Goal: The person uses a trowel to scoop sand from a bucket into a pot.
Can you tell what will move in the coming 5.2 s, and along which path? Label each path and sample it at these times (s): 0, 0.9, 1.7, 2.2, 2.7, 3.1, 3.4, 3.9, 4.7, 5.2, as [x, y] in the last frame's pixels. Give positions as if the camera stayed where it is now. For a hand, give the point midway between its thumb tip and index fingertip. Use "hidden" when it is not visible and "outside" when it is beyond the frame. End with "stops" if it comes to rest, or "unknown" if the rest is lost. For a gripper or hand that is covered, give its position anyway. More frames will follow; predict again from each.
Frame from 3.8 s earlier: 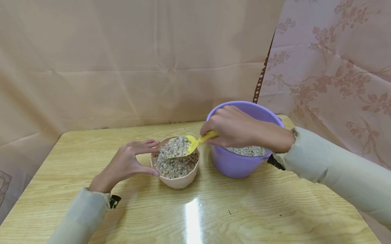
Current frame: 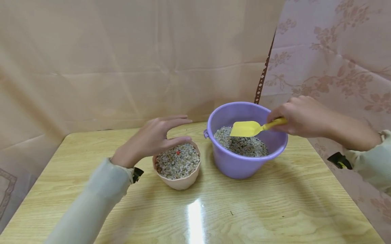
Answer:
yellow plastic trowel: [257, 128] [267, 136] [266, 140] [264, 144] [260, 144] [259, 145] [259, 145] [258, 144] [255, 144] [252, 143]
left hand: [192, 131] [215, 139] stops
right hand: [270, 128] [277, 137] [274, 135] [271, 137] [268, 138] [266, 140] [267, 142] [266, 142] [262, 144] [258, 143]

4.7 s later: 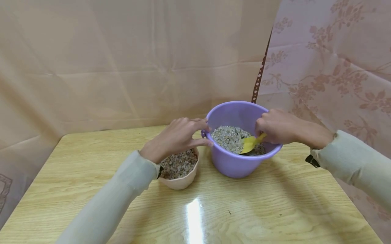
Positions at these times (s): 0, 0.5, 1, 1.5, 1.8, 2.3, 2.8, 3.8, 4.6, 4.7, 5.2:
yellow plastic trowel: [252, 143] [249, 142] [249, 142] [245, 141] [245, 141] [243, 139] [242, 139] [239, 137] [239, 135] stops
right hand: [260, 143] [256, 142] [255, 143] [252, 142] [253, 141] [250, 139] [250, 139] [248, 135] stops

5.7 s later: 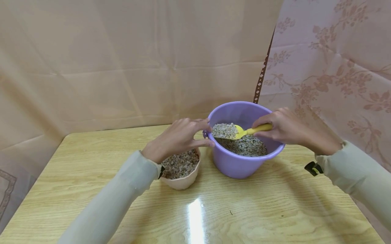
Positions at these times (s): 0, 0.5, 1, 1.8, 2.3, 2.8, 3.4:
yellow plastic trowel: [243, 132] [244, 130] [246, 128] [248, 124] [249, 122] [249, 122] [242, 127]
left hand: [213, 140] [214, 140] [214, 139] [213, 138] [200, 135] [184, 144] [174, 160]
right hand: [254, 133] [256, 131] [258, 129] [263, 125] [266, 123] [264, 123] [256, 128]

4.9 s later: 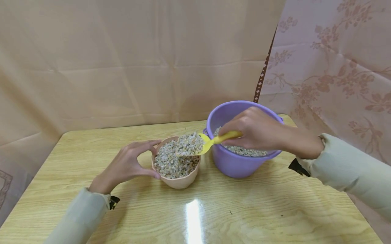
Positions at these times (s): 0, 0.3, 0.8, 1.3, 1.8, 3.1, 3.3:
yellow plastic trowel: [208, 143] [207, 145] [204, 145] [201, 143] [200, 141] [207, 137] [209, 132]
left hand: [159, 169] [158, 169] [158, 169] [161, 163] [161, 161] stops
right hand: [222, 142] [219, 144] [216, 145] [214, 143] [214, 140] [218, 135] [219, 130]

